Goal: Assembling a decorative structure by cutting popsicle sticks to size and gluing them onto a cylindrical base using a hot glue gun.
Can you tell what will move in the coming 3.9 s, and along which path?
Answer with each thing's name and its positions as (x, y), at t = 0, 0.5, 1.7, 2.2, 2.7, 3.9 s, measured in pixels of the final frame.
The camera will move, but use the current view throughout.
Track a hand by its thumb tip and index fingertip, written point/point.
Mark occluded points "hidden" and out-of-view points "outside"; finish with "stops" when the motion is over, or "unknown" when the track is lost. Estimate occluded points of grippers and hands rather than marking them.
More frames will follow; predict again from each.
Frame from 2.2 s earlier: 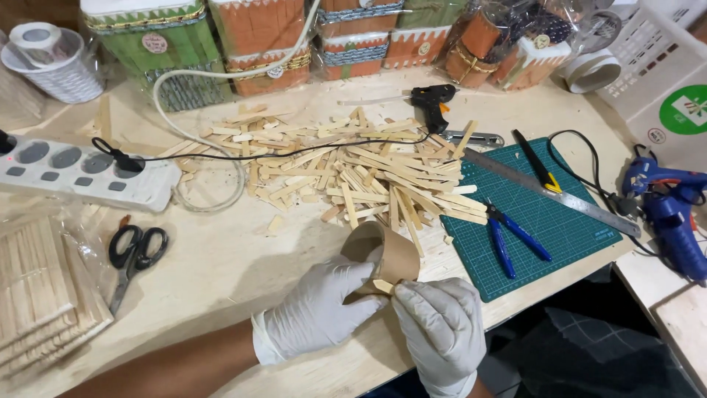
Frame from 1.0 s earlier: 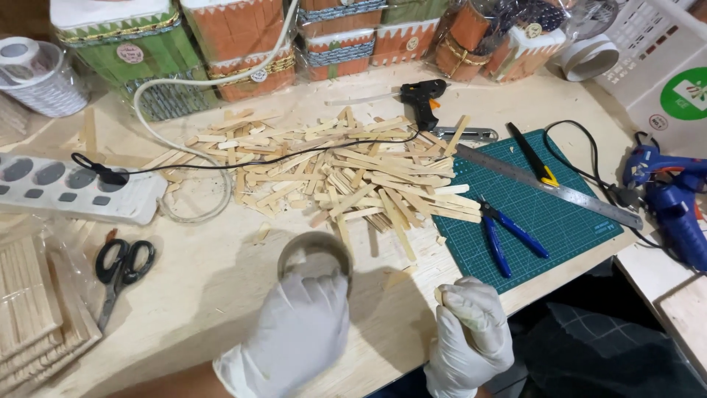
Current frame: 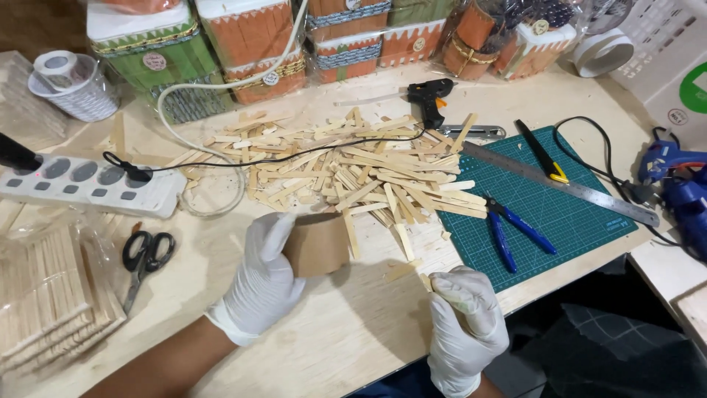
brown cardboard ring: (316, 244) (323, 271) (387, 248) (384, 243) (384, 242) (388, 249)
short pointed popsicle stick: (426, 283) (421, 280) (393, 266) (392, 265) (390, 265) (396, 277)
left hand: (316, 257)/(290, 211) (343, 308)/(320, 283) (404, 289)/(383, 278) (391, 277)/(393, 259) (387, 264)/(379, 268) (387, 269)/(377, 277)
right hand: (428, 290)/(439, 285) (423, 288)/(433, 283) (401, 273)/(409, 270) (401, 270)/(409, 269) (399, 272)/(407, 268) (411, 284)/(416, 288)

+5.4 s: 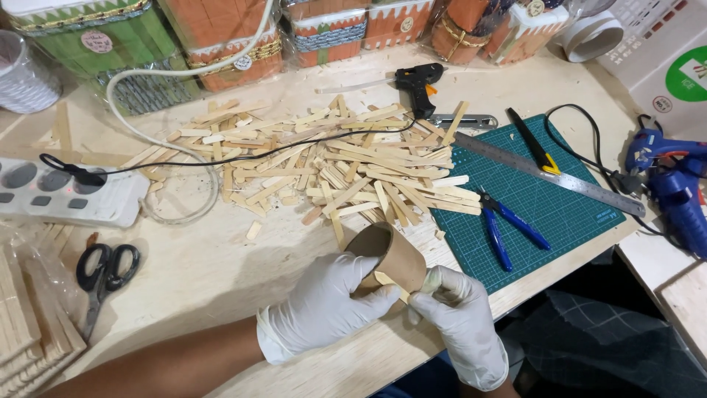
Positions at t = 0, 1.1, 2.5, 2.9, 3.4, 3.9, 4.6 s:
brown cardboard ring: (386, 261) (385, 262) (347, 257) (350, 262) (354, 280) (358, 255) (386, 229)
short pointed popsicle stick: (392, 286) (392, 290) (379, 299) (381, 306) (365, 313) (381, 274) (414, 252)
short pointed popsicle stick: hidden hidden (413, 273) (434, 261) (434, 121) (384, 183) (436, 165)
left hand: (393, 288)/(396, 274) (397, 292)/(396, 290) (374, 315)/(353, 293) (380, 318)/(364, 291) (375, 322)/(368, 292) (370, 274)/(351, 256) (325, 223)/(316, 229)
right hand: (409, 297)/(415, 304) (425, 287)/(433, 292) (419, 275)/(428, 269) (455, 266)/(466, 266) (426, 135)/(431, 132) (398, 190)/(387, 196) (441, 174)/(430, 182)

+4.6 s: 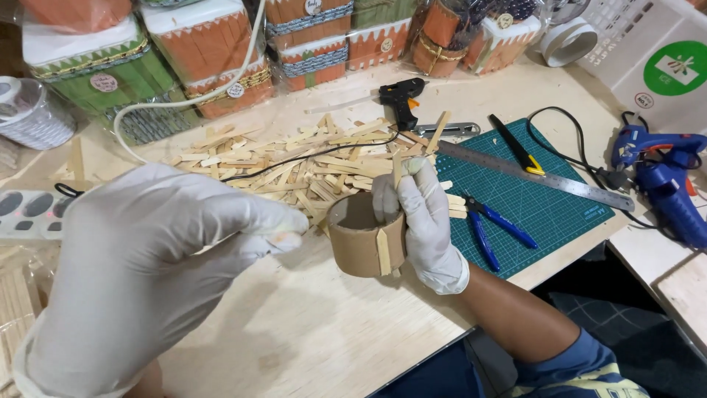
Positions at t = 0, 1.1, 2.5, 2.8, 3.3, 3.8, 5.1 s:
brown cardboard ring: (367, 234) (365, 249) stops
short pointed popsicle stick: (398, 170) (382, 127) (331, 112) (310, 106) (316, 90) (328, 100) (335, 111)
black hot glue gun: (400, 99) (400, 99) (395, 91) (407, 81) (416, 83) (382, 106) (381, 108)
left hand: (282, 225)/(276, 231) (355, 146)/(348, 156) (324, 128)/(325, 127) (306, 112)/(311, 114) (316, 107)/(317, 100) (328, 122)/(326, 115) (335, 121)/(335, 114)
right hand: (402, 177)/(394, 186) (411, 123)/(407, 129) (378, 109)/(408, 109) (398, 96)/(416, 108) (409, 102)/(393, 97) (378, 122)/(366, 133) (374, 124)/(365, 141)

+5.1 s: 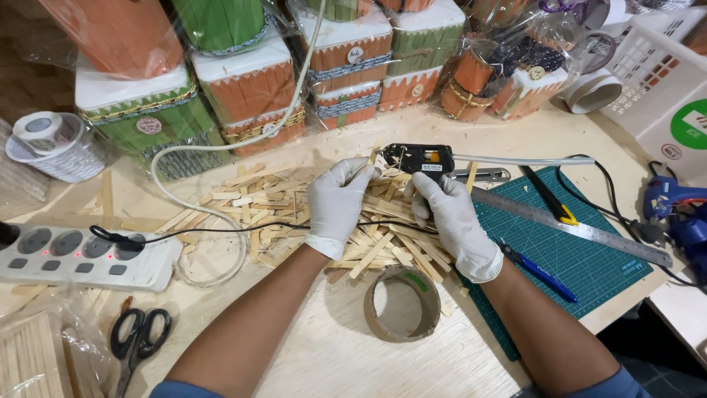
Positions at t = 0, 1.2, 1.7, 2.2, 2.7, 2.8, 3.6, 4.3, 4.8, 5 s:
short pointed popsicle stick: (372, 160) (375, 158) (372, 157) (372, 159) (370, 160) (371, 159) (400, 173) (412, 170) (423, 172) (446, 161)
black hot glue gun: (421, 161) (420, 161) (417, 162) (416, 162) (416, 163) (415, 162) (444, 142) (428, 152) stops
left hand: (371, 170)/(372, 164) (373, 171)/(374, 163) (372, 171)/(372, 164) (368, 172)/(369, 164) (372, 176)/(369, 167) (371, 176)/(368, 167) (398, 189)/(403, 185) (403, 185)/(404, 182) (417, 184)/(414, 188) (397, 169)/(401, 177)
right hand: (411, 175)/(401, 192) (408, 176)/(410, 199) (406, 177)/(414, 199) (407, 179)/(416, 198) (407, 179)/(416, 199) (408, 179)/(417, 198) (436, 160)/(453, 146) (401, 190)/(398, 179) (407, 185)/(409, 168) (432, 169)/(428, 158)

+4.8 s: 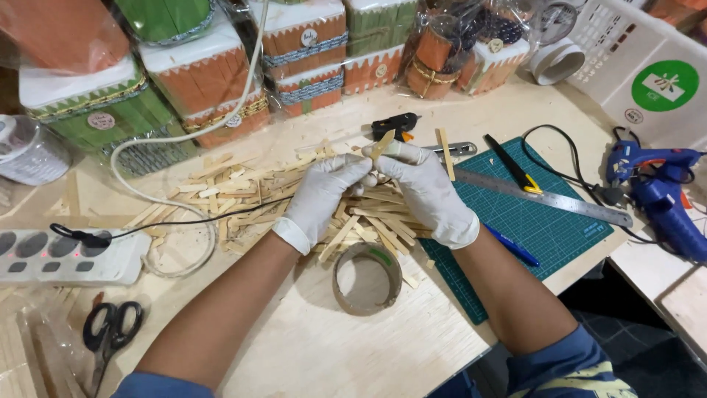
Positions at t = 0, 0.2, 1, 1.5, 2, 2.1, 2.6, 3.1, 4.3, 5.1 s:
brown cardboard ring: (367, 277) (367, 277) (362, 275) (387, 273) (384, 269) (380, 270) (381, 268) (380, 269) (381, 268) (386, 273)
short pointed popsicle stick: hidden hidden (383, 305) (404, 308) (393, 292) (387, 292) (386, 292) (381, 292) (387, 298) (391, 305)
short pointed popsicle stick: (381, 147) (398, 133) (388, 137) (383, 136) (429, 228) (429, 251) (392, 282) (385, 285) (388, 289) (391, 296)
left hand: (376, 159)/(375, 164) (354, 145)/(361, 154) (383, 318)/(371, 302) (404, 319)/(385, 301) (395, 304)/(368, 309) (395, 306)/(388, 292) (396, 303)/(400, 286) (391, 298)/(394, 281) (378, 289)/(366, 302) (384, 295)/(393, 285)
right hand: (366, 161)/(367, 144) (384, 142)/(381, 132) (387, 152)/(380, 143) (381, 154)/(379, 150) (429, 252)/(438, 229) (427, 271)/(436, 254) (408, 292)/(413, 285) (405, 294)/(407, 286) (418, 298)/(407, 280) (410, 304)/(409, 301)

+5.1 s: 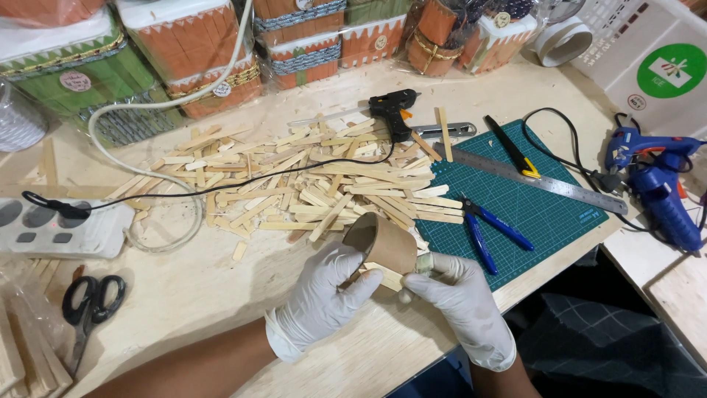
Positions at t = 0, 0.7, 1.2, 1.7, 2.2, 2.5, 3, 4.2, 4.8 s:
brown cardboard ring: (380, 249) (380, 247) (378, 245) (380, 246) (384, 250) (386, 251) (385, 251) (372, 261) (373, 259)
left hand: (378, 270)/(387, 260) (380, 271)/(387, 255) (376, 262)/(357, 277) (379, 267)/(377, 263) (385, 271)/(390, 250) (387, 277)/(395, 262) (388, 272)/(383, 271) (377, 287)/(363, 298) (374, 275)/(358, 289)
right hand: (404, 280)/(402, 277) (400, 279)/(407, 285) (409, 274)/(404, 289) (402, 276)/(407, 287) (411, 277)/(417, 292) (402, 285)/(410, 287) (398, 283)/(398, 278) (467, 249)/(432, 258) (403, 282)/(401, 276)

